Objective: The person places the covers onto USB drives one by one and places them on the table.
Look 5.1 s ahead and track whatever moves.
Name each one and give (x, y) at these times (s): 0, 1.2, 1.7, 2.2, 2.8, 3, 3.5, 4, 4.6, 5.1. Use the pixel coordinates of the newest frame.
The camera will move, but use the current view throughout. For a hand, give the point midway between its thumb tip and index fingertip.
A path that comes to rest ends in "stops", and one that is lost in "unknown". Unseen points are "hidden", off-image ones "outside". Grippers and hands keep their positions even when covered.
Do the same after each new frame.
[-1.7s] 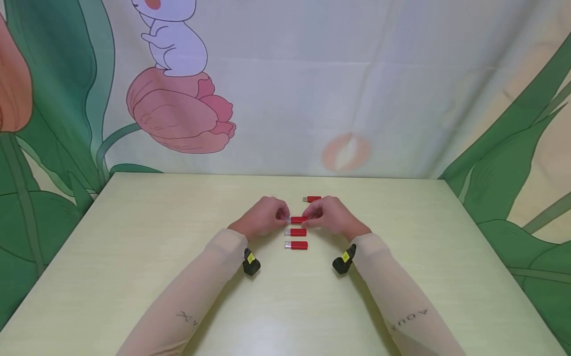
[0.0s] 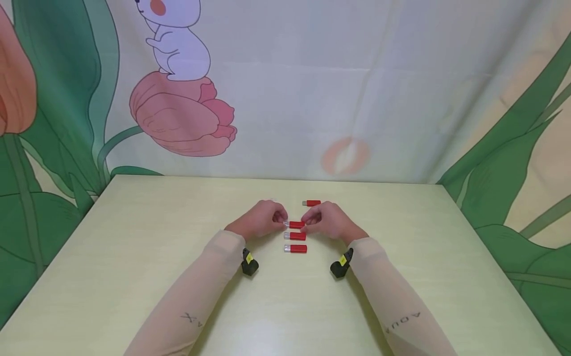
red USB drive: (311, 203) (311, 203) (311, 203) (312, 207) (316, 209) (314, 214) (311, 227) (306, 241) (306, 246) (305, 246)
clear plastic USB cap: (273, 201) (273, 201) (274, 202) (271, 206) (267, 211) (269, 216) (274, 229) (281, 239) (288, 245) (287, 245)
left hand: (280, 219) (268, 198) (268, 200) (263, 204) (262, 209) (265, 216) (270, 227) (277, 235) (282, 242) (282, 242)
right hand: (293, 221) (297, 199) (302, 205) (303, 208) (304, 209) (305, 214) (300, 225) (298, 238) (298, 243) (297, 242)

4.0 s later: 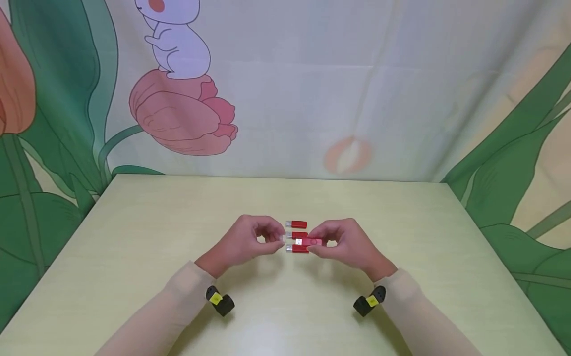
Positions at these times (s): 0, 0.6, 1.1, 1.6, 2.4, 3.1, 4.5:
red USB drive: (308, 241) (308, 247) (307, 246) (306, 246) (304, 246) (304, 247) (299, 209)
clear plastic USB cap: (283, 239) (289, 246) (289, 245) (290, 246) (292, 246) (294, 247) (290, 209)
left hand: (278, 234) (283, 242) (283, 242) (285, 243) (286, 243) (288, 244) (285, 208)
right hand: (300, 237) (300, 243) (299, 242) (298, 243) (295, 242) (292, 243) (296, 207)

